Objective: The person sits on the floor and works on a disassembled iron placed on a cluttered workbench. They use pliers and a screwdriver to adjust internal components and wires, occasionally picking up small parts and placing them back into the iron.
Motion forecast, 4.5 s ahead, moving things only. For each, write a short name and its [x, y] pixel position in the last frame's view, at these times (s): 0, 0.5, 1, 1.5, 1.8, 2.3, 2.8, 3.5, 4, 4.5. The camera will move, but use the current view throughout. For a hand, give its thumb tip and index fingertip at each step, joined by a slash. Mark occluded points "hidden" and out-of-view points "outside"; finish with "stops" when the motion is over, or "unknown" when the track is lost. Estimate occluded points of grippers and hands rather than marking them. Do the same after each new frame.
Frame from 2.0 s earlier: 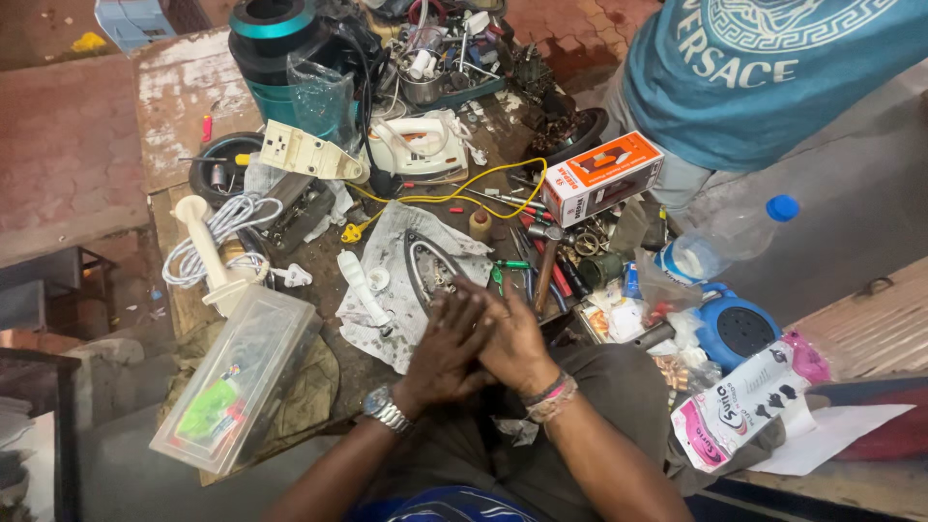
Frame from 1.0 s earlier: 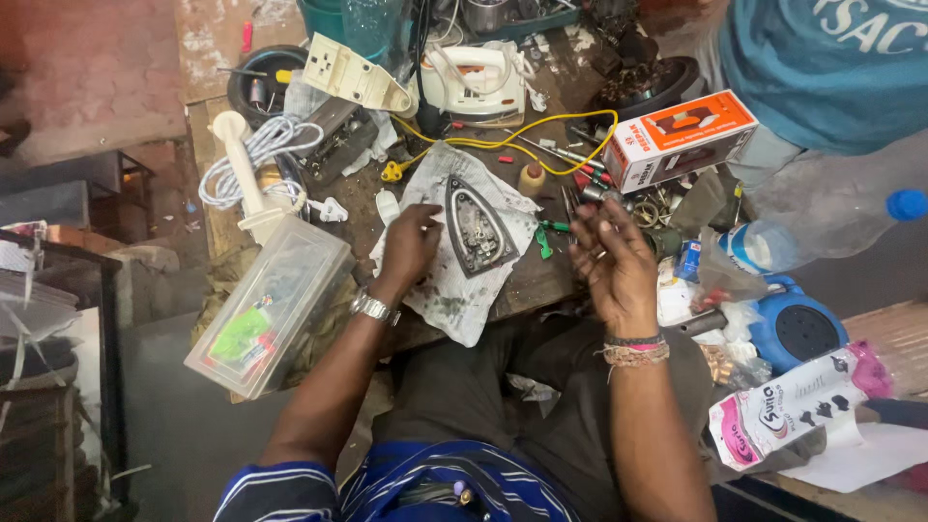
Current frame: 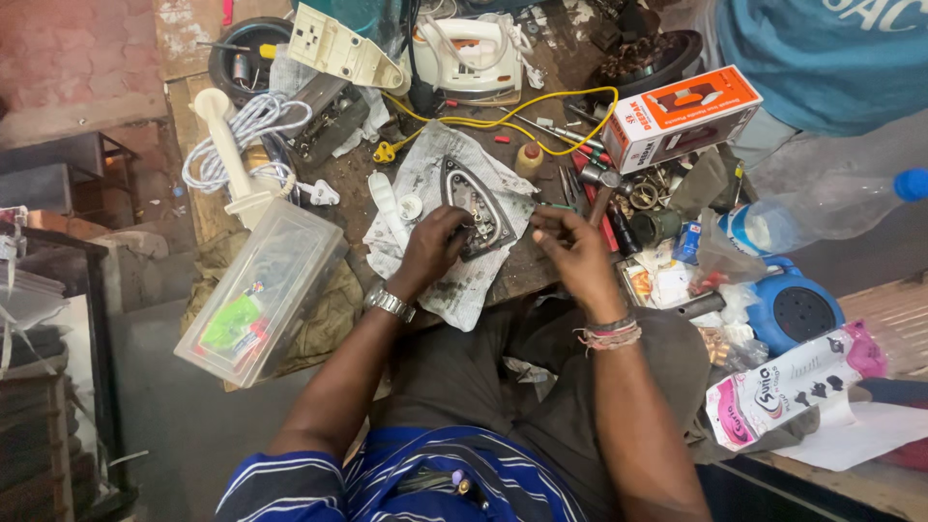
blue-handled pliers: [570, 196] [570, 196] [570, 196] [570, 196] [570, 196] [570, 196] [591, 222] [600, 246] [507, 257] [507, 247]
left hand: [469, 233]/[468, 224] [466, 232]/[467, 224] [463, 210]/[461, 198] [464, 230]/[476, 214] [469, 235]/[473, 219] [473, 232]/[474, 215] [471, 229]/[477, 216] [466, 229]/[466, 217] stops
right hand: [535, 235]/[538, 213] [553, 214]/[585, 174] [606, 204]/[672, 171] [627, 209]/[645, 186] [576, 244]/[602, 222] [599, 232]/[603, 227] [569, 244]/[576, 238] [576, 264]/[595, 268] [523, 282]/[533, 272] [520, 268]/[532, 253]

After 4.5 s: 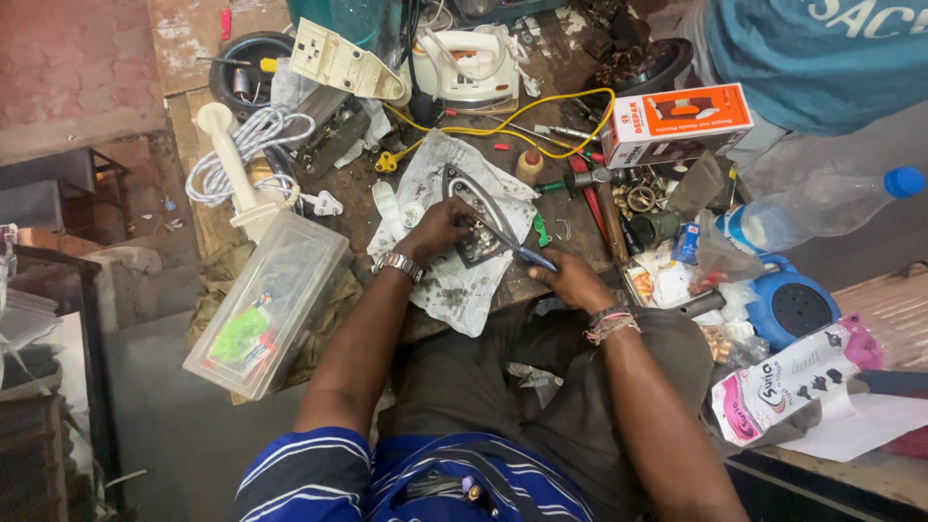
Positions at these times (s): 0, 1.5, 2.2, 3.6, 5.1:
blue-handled pliers: [519, 249] [561, 248] [600, 238] [631, 206] [631, 206]
left hand: [475, 233]/[475, 217] [473, 227]/[482, 221] [479, 220]/[482, 217] [466, 221]/[468, 220] [325, 294]/[271, 264]
right hand: [529, 271]/[539, 256] [557, 275]/[571, 266] [583, 278]/[599, 263] [585, 224]/[590, 184] [594, 224]/[604, 181]

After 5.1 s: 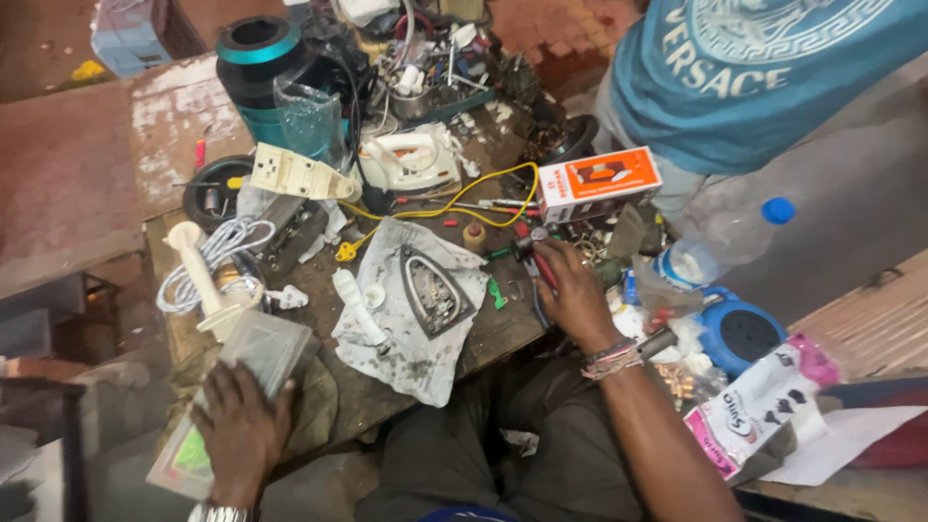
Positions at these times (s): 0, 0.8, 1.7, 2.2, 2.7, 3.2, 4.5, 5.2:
left hand: [286, 387]/[231, 365] [312, 325]/[266, 300] [330, 328]/[290, 286] [319, 330]/[294, 300] [318, 331]/[301, 315] [314, 331]/[301, 313] [311, 327]/[298, 308] [320, 329]/[280, 304]
right hand: [535, 282]/[535, 243] [528, 285]/[527, 246] [552, 247]/[601, 211] [532, 282]/[529, 259] [529, 291]/[525, 279] [528, 292]/[525, 278] [517, 286]/[523, 231] [512, 295]/[570, 220]

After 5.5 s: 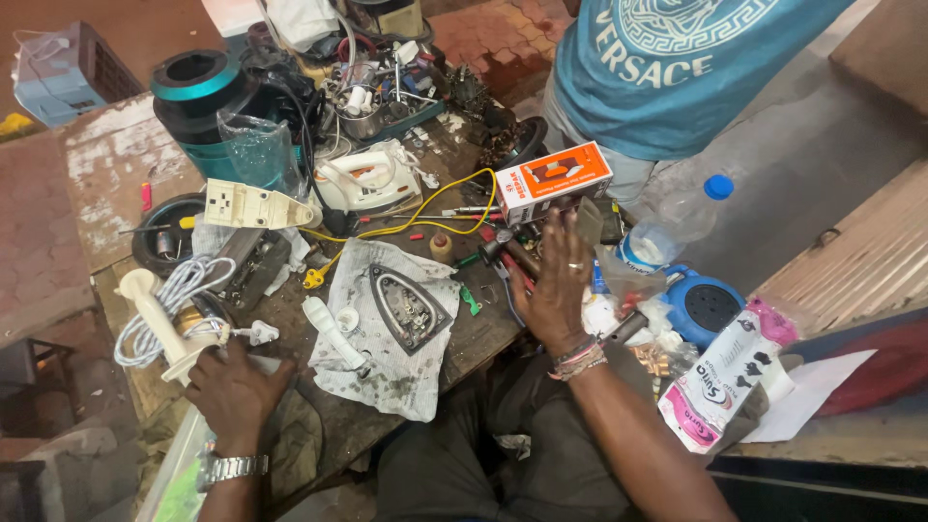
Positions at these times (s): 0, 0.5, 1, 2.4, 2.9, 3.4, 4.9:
left hand: [292, 366]/[240, 345] [287, 370]/[240, 343] [286, 369]/[247, 353] [289, 363]/[249, 344] [295, 353]/[251, 332] [300, 346]/[267, 323] [251, 354]/[243, 354]
right hand: [516, 267]/[550, 225] [512, 277]/[538, 224] [510, 274]/[542, 233] [509, 277]/[513, 238] [504, 279]/[532, 224] [517, 286]/[520, 248] [500, 287]/[499, 272]

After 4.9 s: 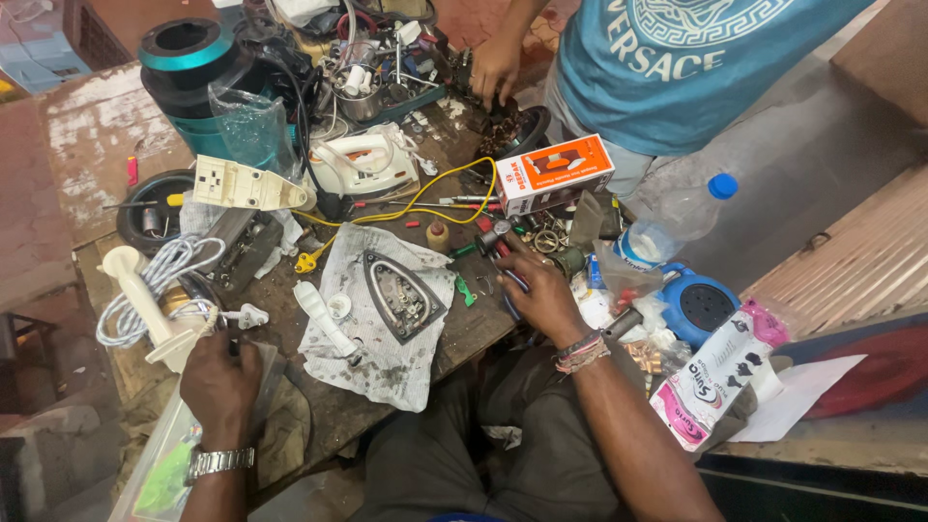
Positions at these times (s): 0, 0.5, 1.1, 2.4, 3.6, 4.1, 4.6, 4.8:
left hand: [245, 339]/[237, 338] [236, 343]/[227, 325] [237, 334]/[232, 327] [364, 301]/[360, 291] [372, 281]/[362, 299] [322, 286]/[283, 258] [436, 322]/[406, 275] [458, 350]/[425, 294]
right hand: [501, 280]/[501, 264] [501, 281]/[500, 266] [481, 297]/[479, 280] [444, 296]/[435, 281] [467, 269]/[467, 261] [419, 340]/[402, 314] [452, 330]/[421, 287] [462, 324]/[424, 277]

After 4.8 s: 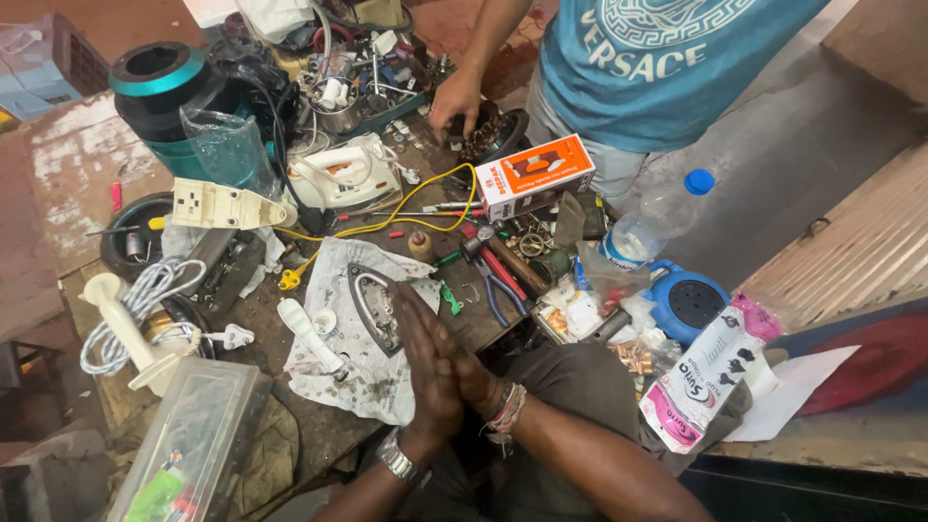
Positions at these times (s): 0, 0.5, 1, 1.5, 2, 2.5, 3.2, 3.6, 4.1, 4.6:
left hand: [440, 357]/[405, 301] [396, 336]/[374, 310] [379, 339]/[370, 314] [392, 341]/[385, 315] [381, 335]/[380, 327] [382, 333]/[382, 326] [384, 346]/[380, 329] [394, 347]/[386, 329] [401, 334]/[400, 327] [399, 341]/[401, 338]
right hand: [440, 331]/[403, 284] [428, 298]/[435, 265] [417, 328]/[408, 304] [417, 337]/[409, 321] [413, 337]/[410, 325] [416, 338]/[412, 325] [415, 327]/[413, 314] [408, 325]/[409, 317] [411, 327]/[411, 318] [412, 331]/[409, 327]

